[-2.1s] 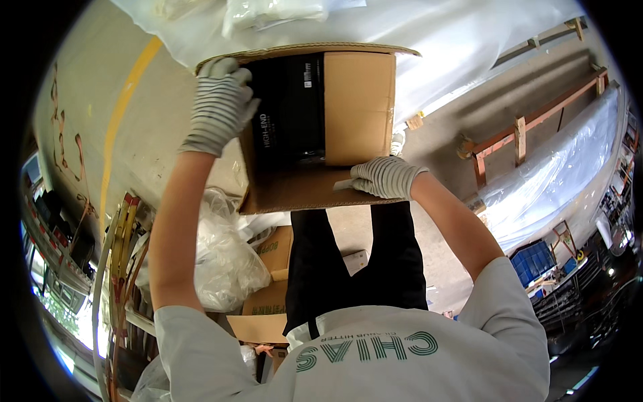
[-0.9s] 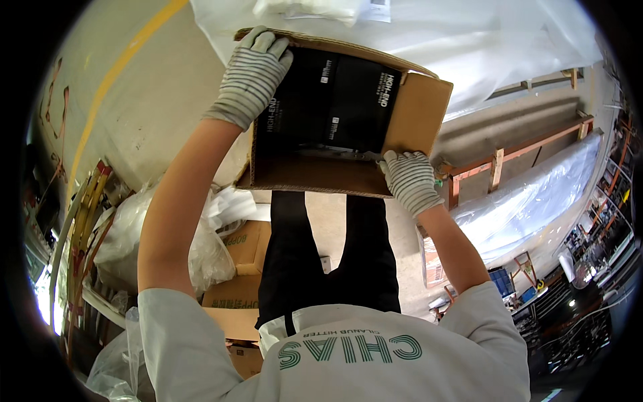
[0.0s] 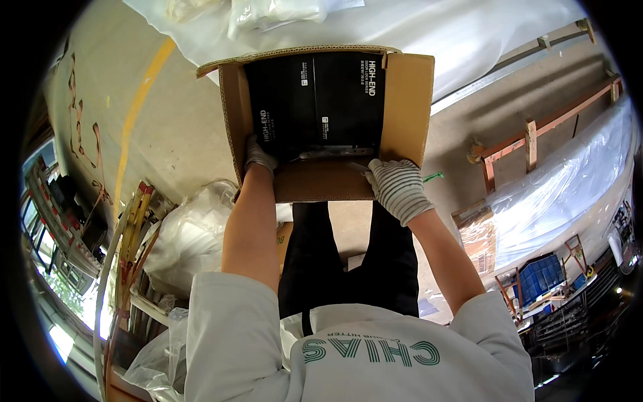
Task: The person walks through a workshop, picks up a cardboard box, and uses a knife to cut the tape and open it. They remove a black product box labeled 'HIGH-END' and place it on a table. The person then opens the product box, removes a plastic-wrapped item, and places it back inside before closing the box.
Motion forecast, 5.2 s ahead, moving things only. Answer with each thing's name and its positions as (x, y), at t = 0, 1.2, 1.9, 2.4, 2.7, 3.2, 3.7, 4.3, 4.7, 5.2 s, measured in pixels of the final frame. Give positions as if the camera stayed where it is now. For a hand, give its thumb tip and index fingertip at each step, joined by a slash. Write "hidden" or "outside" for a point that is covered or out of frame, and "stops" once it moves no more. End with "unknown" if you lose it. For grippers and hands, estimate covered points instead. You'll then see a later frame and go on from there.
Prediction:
brown cardboard carton: (323, 123) (327, 116) (322, 88) (309, 95) (321, 72) stops
black HIGH-END product box: (281, 104) (285, 93) (287, 69) (261, 84) (252, 166) (320, 322) (305, 357) (432, 382) (455, 368) (465, 346)
knife blade with green string: (362, 169) (356, 175) (348, 168) (345, 163) (395, 173) (432, 287) (442, 371) (445, 376) (433, 368) hidden
left hand: (261, 131)/(272, 125) (238, 128)/(251, 121) (258, 72)/(262, 83) (248, 102)/(258, 100) (196, 238)/(236, 192) (252, 340)/(265, 291) (233, 350)/(259, 314) outside/(422, 376) (453, 386)/(461, 362) (473, 363)/(473, 349)
right hand: (369, 174)/(380, 174) (364, 179)/(375, 180) (346, 172)/(357, 171) (366, 178)/(370, 170) (391, 187)/(385, 187) (459, 302)/(405, 277) (428, 384)/(408, 360) (444, 380)/(448, 375) (435, 370)/(439, 366) (443, 347)/(448, 344)

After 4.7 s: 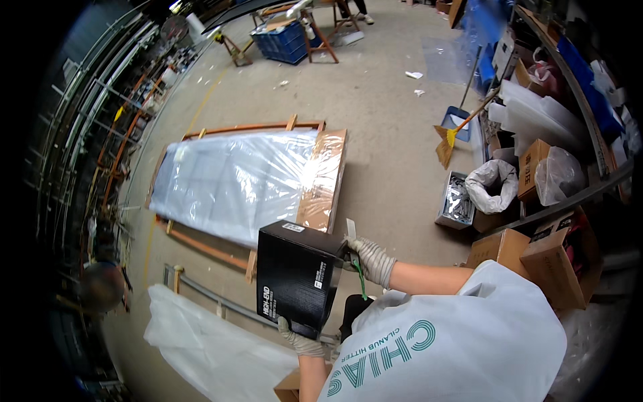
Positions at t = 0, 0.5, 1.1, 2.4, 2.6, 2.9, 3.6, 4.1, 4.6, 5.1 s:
black HIGH-END product box: (299, 276) (325, 142) (374, 39) outside outside outside outside outside stops
knife blade with green string: (352, 231) hidden hidden outside outside outside outside outside outside outside
left hand: (281, 320)/(288, 296) (301, 172)/(312, 168) (357, 39)/(359, 45) outside outside outside outside outside outside outside
right hand: (344, 240)/(338, 242) (372, 146)/(364, 150) (404, 70)/(398, 69) outside outside outside outside outside outside outside

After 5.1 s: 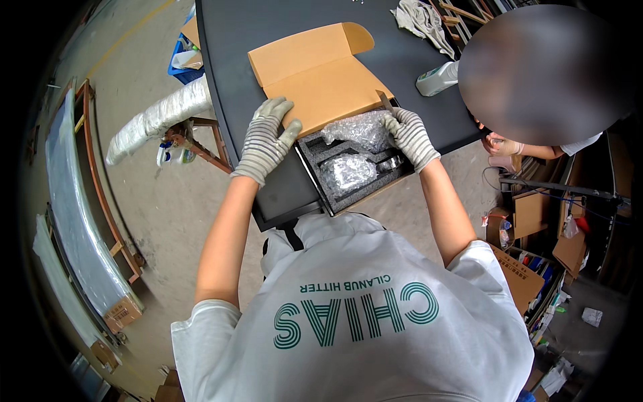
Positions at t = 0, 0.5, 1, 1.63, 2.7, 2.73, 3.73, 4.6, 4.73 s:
black HIGH-END product box: (347, 146) (370, 148) stops
knife blade with green string: (386, 103) (406, 94) (448, 97) (437, 143) stops
bubble-wrapped lock handle: (359, 131) (367, 118) (336, 135) (359, 124) (391, 124) (390, 122) (385, 115) (361, 113) (351, 122)
left hand: (296, 124)/(290, 104) (372, 129)/(358, 116) (324, 101)/(336, 102) (328, 119)/(345, 118) (428, 213)/(433, 188) (445, 241)/(455, 221) (395, 168)/(388, 129) (349, 123)/(344, 123) (338, 117)/(333, 119)
right hand: (382, 116)/(380, 122) (400, 106)/(391, 119) (438, 107)/(428, 110) (390, 156)/(395, 108) (393, 142)/(398, 118) (393, 142)/(398, 118) (397, 149)/(406, 119) (374, 141)/(382, 120) (363, 144)/(372, 125)

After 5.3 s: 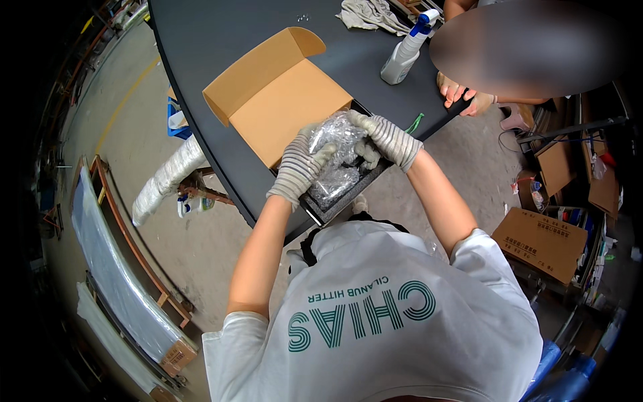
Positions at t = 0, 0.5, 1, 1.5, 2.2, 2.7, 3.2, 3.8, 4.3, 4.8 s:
black HIGH-END product box: (321, 156) (321, 156) (341, 152) (336, 160) (324, 158) (317, 134) stops
bubble-wrapped lock handle: (335, 139) (346, 138) (340, 146) (343, 146) (322, 132) (338, 137) (348, 134) (354, 127) (366, 125) (384, 122)
left hand: (337, 147)/(321, 126) (329, 142)/(325, 125) (314, 162)/(306, 158) (333, 146)/(350, 137) (318, 114)/(328, 111) (327, 121)/(344, 124) (333, 118)/(338, 112) (334, 128)/(339, 132) (374, 148)/(356, 103) (357, 122)/(355, 110)
right hand: (350, 119)/(350, 143) (396, 108)/(386, 120) (408, 143)/(403, 143) (394, 148)/(391, 147) (391, 146)/(389, 145) (368, 152)/(372, 128) (353, 151)/(352, 119) (359, 119)/(350, 109) (355, 131)/(350, 118) (374, 134)/(375, 111)

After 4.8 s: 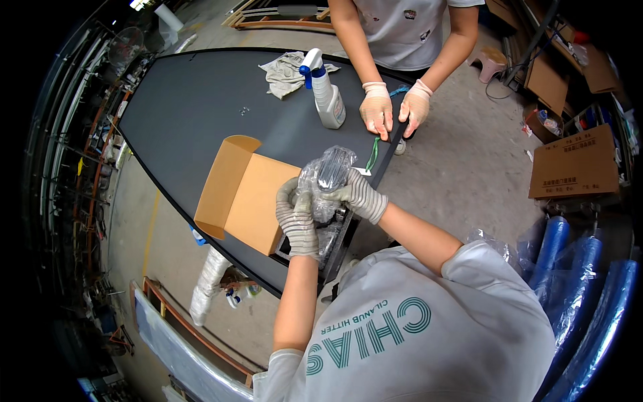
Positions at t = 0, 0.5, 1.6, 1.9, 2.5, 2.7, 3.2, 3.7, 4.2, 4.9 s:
bubble-wrapped lock handle: (328, 179) (327, 186) (315, 215) (320, 221) (320, 220) (304, 228) (313, 210) (305, 205) stops
left hand: (307, 193)/(302, 182) (308, 195)/(305, 181) (295, 226)/(291, 216) (300, 231)/(301, 224) (312, 230)/(322, 220) (293, 234)/(288, 227) (301, 217)/(296, 215) (304, 248)/(302, 237) (326, 245)/(321, 232) (319, 260)/(305, 237)
right hand: (323, 195)/(317, 174) (360, 153)/(319, 172) (328, 201)/(320, 187) (333, 206)/(326, 196) (347, 261)/(341, 252) (357, 247)/(353, 237) (369, 205)/(367, 199) (350, 202)/(339, 202) (349, 206)/(340, 201) (341, 215)/(336, 209)

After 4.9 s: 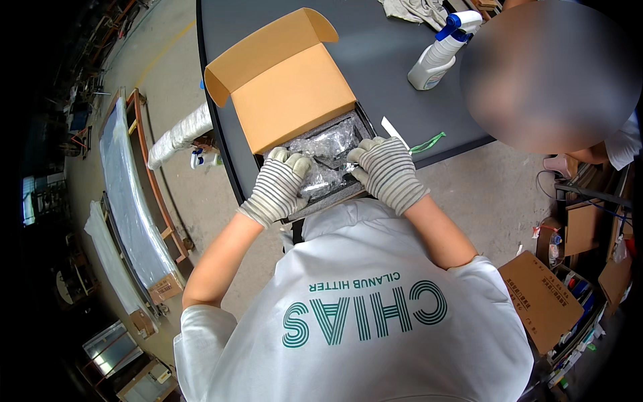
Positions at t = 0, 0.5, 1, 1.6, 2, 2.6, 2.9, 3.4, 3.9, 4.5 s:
bubble-wrapped lock handle: (316, 178) (296, 158) (309, 154) (307, 125) (325, 126) (415, 123) (430, 125) (309, 167) (324, 175) (320, 178)
left hand: (303, 194)/(306, 164) (276, 176)/(268, 151) (278, 163)/(305, 137) (294, 130)/(318, 131) (304, 133)/(321, 126) (299, 161)/(308, 155) (308, 164)/(319, 163) (294, 161)/(312, 145) (308, 180)/(304, 159) (304, 177)/(294, 172)
right hand: (357, 172)/(357, 162) (352, 173)/(352, 158) (330, 163)/(329, 135) (387, 124)/(375, 123) (393, 144)/(375, 132) (434, 130)/(396, 104) (450, 128)/(420, 104) (337, 170)/(328, 147) (379, 158)/(371, 150) (373, 158)/(367, 152)

